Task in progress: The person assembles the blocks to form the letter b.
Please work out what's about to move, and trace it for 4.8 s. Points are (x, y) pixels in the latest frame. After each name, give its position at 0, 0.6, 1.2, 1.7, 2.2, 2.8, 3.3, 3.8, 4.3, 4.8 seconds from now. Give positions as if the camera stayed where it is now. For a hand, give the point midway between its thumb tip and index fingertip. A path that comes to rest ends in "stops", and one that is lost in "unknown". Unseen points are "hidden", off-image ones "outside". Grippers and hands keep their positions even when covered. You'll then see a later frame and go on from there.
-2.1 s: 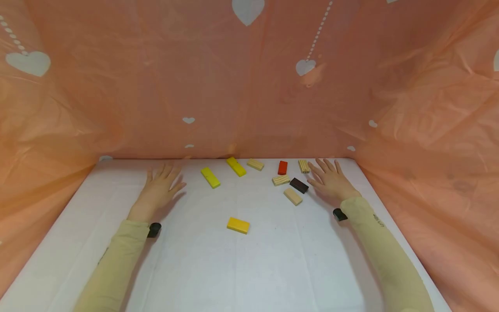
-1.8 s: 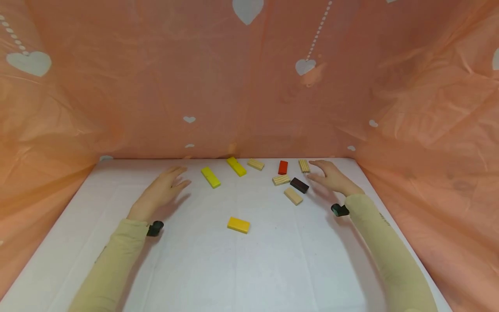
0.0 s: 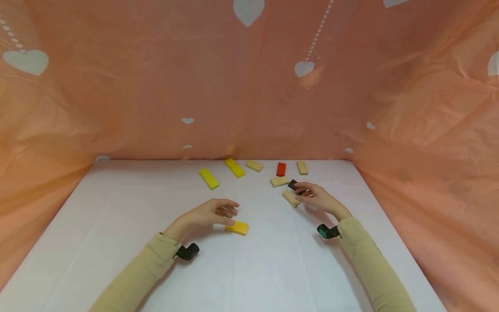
plain beige wooden block: (291, 198) (291, 198) (289, 198) (289, 198) (288, 199) (287, 199) (277, 193) (262, 198) (250, 204) (240, 209)
left hand: (233, 215) (237, 224) (235, 227) (235, 230) (236, 232) (234, 224) (229, 220) (234, 230) stops
right hand: (292, 193) (288, 194) (287, 197) (286, 198) (284, 199) (283, 195) (274, 191) (260, 194) (246, 200) (237, 204)

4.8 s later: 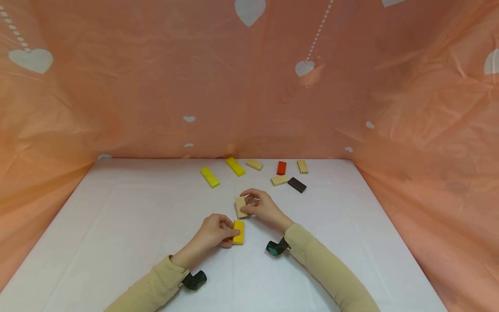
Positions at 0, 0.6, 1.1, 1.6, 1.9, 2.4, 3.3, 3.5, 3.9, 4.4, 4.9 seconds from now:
right hand: (238, 202) (236, 202) (235, 205) (235, 207) (234, 208) (234, 208) (234, 209) (234, 209) (235, 207) (237, 188) (227, 176)

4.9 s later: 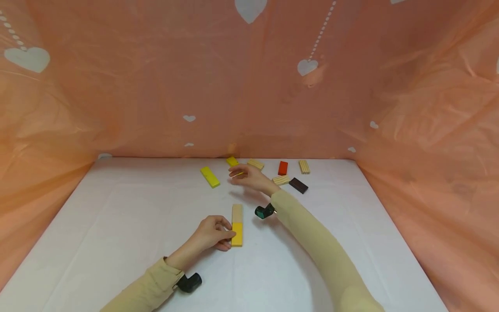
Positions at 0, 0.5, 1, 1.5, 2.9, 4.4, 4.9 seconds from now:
long lemon-yellow block: (210, 177) (210, 177) (210, 177) (210, 178) (217, 179) (221, 182) (227, 180)
right hand: (227, 176) (217, 179) (211, 180) (210, 180) (220, 180) (221, 184) (228, 181)

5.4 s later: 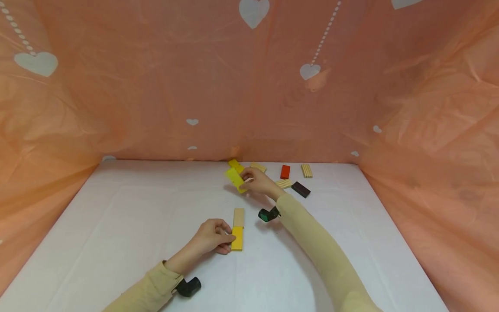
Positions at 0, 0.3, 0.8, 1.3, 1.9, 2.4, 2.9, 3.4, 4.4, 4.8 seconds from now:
long lemon-yellow block: (236, 180) (244, 180) (251, 186) (250, 189) (244, 191) (241, 192) (240, 194) stops
right hand: (236, 183) (242, 184) (249, 189) (249, 188) (242, 186) (239, 188) (238, 190) stops

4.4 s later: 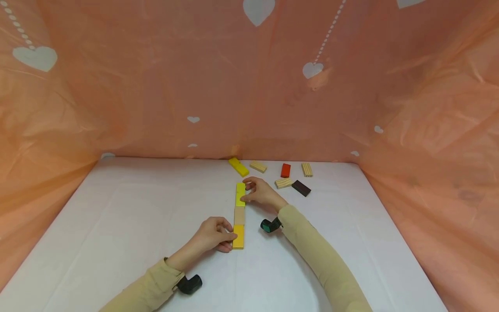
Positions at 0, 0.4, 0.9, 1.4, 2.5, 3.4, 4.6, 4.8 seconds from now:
right hand: (238, 191) (238, 191) (238, 191) (238, 191) (240, 169) (243, 170) (241, 174) (240, 174)

